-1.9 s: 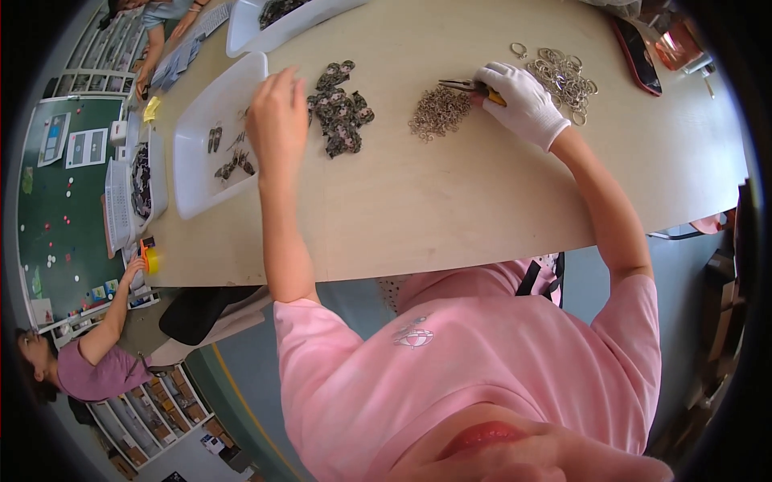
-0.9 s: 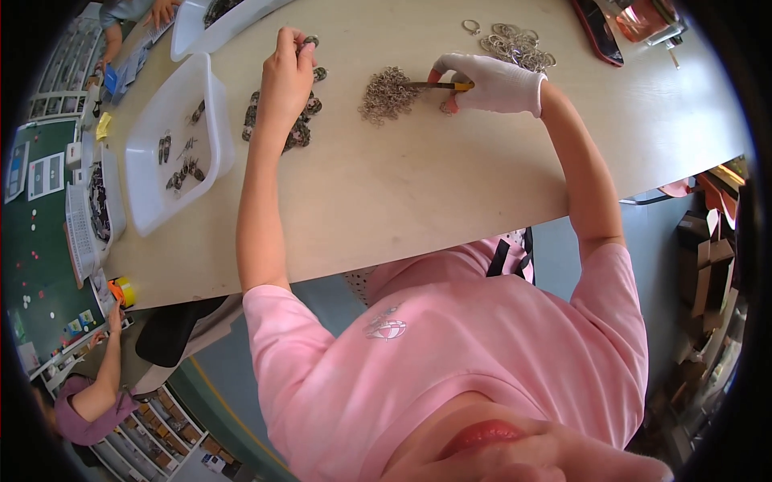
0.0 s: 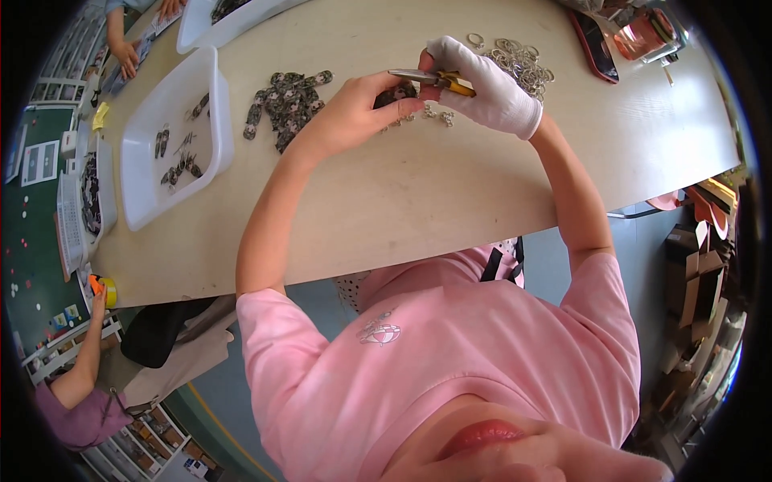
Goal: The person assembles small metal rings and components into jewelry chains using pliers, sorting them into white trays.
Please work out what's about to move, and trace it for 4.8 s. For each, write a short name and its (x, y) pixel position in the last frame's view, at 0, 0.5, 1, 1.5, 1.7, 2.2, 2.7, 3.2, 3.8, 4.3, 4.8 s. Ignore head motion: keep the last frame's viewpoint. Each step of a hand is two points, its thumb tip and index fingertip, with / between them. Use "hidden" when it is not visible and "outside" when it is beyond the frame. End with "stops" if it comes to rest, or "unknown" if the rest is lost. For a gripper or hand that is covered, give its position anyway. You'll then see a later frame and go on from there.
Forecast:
yellow-handled pliers: (437, 80) (435, 73) (439, 75) (478, 30) (470, 34) (455, 34) (449, 42) (454, 44) (433, 72) (436, 83) (452, 56)
silver key ring with chain: (475, 40) (475, 40) (475, 40) (460, 41) (453, 42) (433, 46) (426, 59) (430, 66) hidden hidden (370, 66)
left hand: (422, 105)/(413, 98) (421, 108)/(413, 101) (424, 110)/(417, 96) (409, 83)/(405, 73) (410, 81)/(407, 74) (412, 90)/(411, 82) (420, 90)/(414, 86) (405, 76)/(403, 67) (391, 73)/(389, 54) (393, 77)/(398, 57) (320, 51)/(321, 31)
right hand: (430, 94)/(427, 64) (430, 94)/(424, 71) (435, 90)/(429, 70) (469, 41)/(480, 38) (473, 39)/(482, 36) (453, 37)/(435, 50) (446, 48)/(428, 63) (451, 60)/(437, 66) (442, 86)/(442, 66) (449, 97)/(450, 76) (452, 68)/(456, 55)

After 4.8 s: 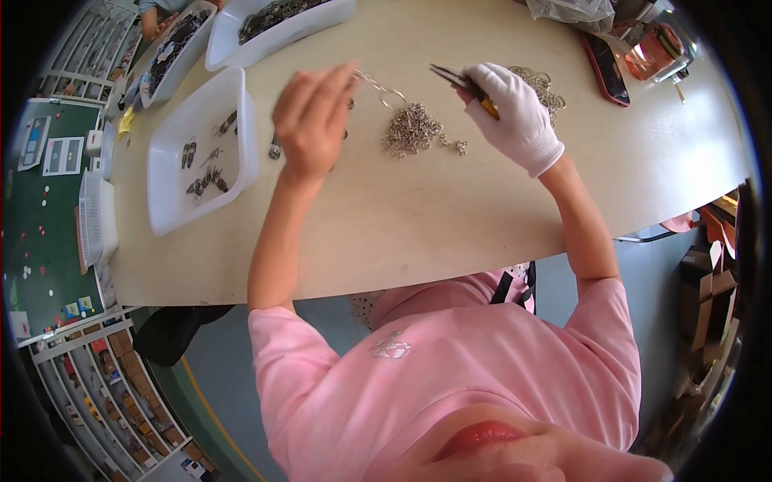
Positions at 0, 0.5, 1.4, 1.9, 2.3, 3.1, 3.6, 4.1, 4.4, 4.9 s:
yellow-handled pliers: (468, 86) (465, 110) (456, 126) (465, 110) (433, 78) (441, 85) (536, 126) (508, 85) (476, 79) (475, 85)
dark patterned strap tab: (343, 103) (343, 103) (345, 83) (345, 82) (395, 105) (404, 110) (410, 113) hidden hidden hidden
silver key ring with chain: hidden hidden hidden hidden hidden hidden hidden (484, 97) (449, 98) (450, 103)
left hand: (345, 79)/(345, 61) (278, 104)/(264, 86) (355, 79)/(345, 83) (361, 79)/(357, 80) (417, 108)/(417, 106) (415, 108)/(409, 102) (420, 115)/(411, 111) (430, 124)/(430, 115) stops
right hand: (467, 97)/(472, 85) (470, 119)/(470, 117) (460, 138)/(466, 136) (461, 123)/(470, 128) (429, 94)/(436, 91) (445, 101)/(437, 96) (533, 130)/(537, 115) (498, 95)/(488, 99) (471, 89)/(460, 99) (469, 97)/(458, 105)

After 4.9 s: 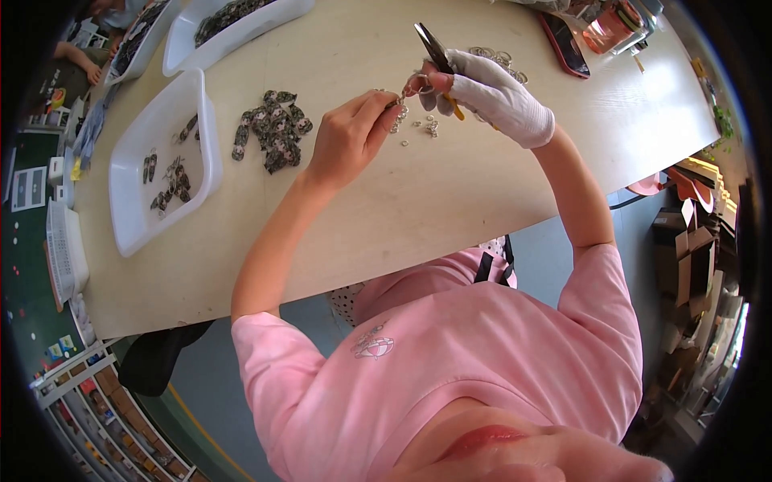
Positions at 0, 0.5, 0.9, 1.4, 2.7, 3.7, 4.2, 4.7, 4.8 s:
yellow-handled pliers: (440, 64) (446, 96) (410, 107) (413, 109) (400, 122) (465, 89) (407, 106) (392, 117) (393, 116)
silver key ring with chain: (415, 84) hidden hidden hidden hidden hidden (359, 111) hidden hidden
left hand: (399, 110)/(393, 103) (381, 102)/(382, 83) (369, 99)/(369, 86) (370, 104)/(368, 94) (371, 110)/(371, 92) (354, 95)/(350, 78) (353, 98)/(347, 79) (342, 102)/(351, 87) (350, 101)/(351, 85)
right hand: (436, 74)/(423, 85) (440, 111)/(437, 98) (418, 118)/(416, 97) (416, 119)/(423, 105) (417, 127)/(422, 118) (464, 83)/(436, 80) (412, 121)/(408, 86) (401, 130)/(408, 105) (399, 129)/(413, 108)

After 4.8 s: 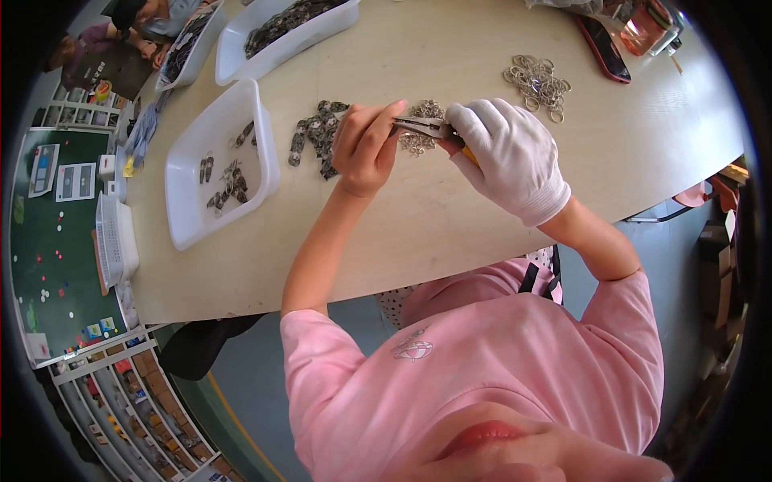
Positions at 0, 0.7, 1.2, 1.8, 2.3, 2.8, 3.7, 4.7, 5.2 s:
yellow-handled pliers: (439, 129) (440, 132) (444, 128) (452, 132) (453, 136) (460, 132) (479, 113) (489, 96) (496, 99)
dark patterned strap tab: hidden hidden hidden hidden hidden hidden (326, 109) (454, 143) (455, 124)
left hand: (398, 115)/(398, 99) (390, 116)/(394, 102) (402, 117)/(400, 101) (406, 121)/(404, 106) (408, 120)/(411, 106) (409, 117)/(411, 101) (342, 106)/(316, 104) (459, 147)/(463, 137) (468, 129)/(464, 118)
right hand: (445, 141)/(458, 121) (447, 143)/(463, 123) (453, 140)/(464, 117) (463, 143)/(470, 120) (459, 147)/(468, 118) (467, 143)/(471, 120) (482, 121)/(484, 112) (482, 113)/(478, 111) (481, 116)/(476, 100)

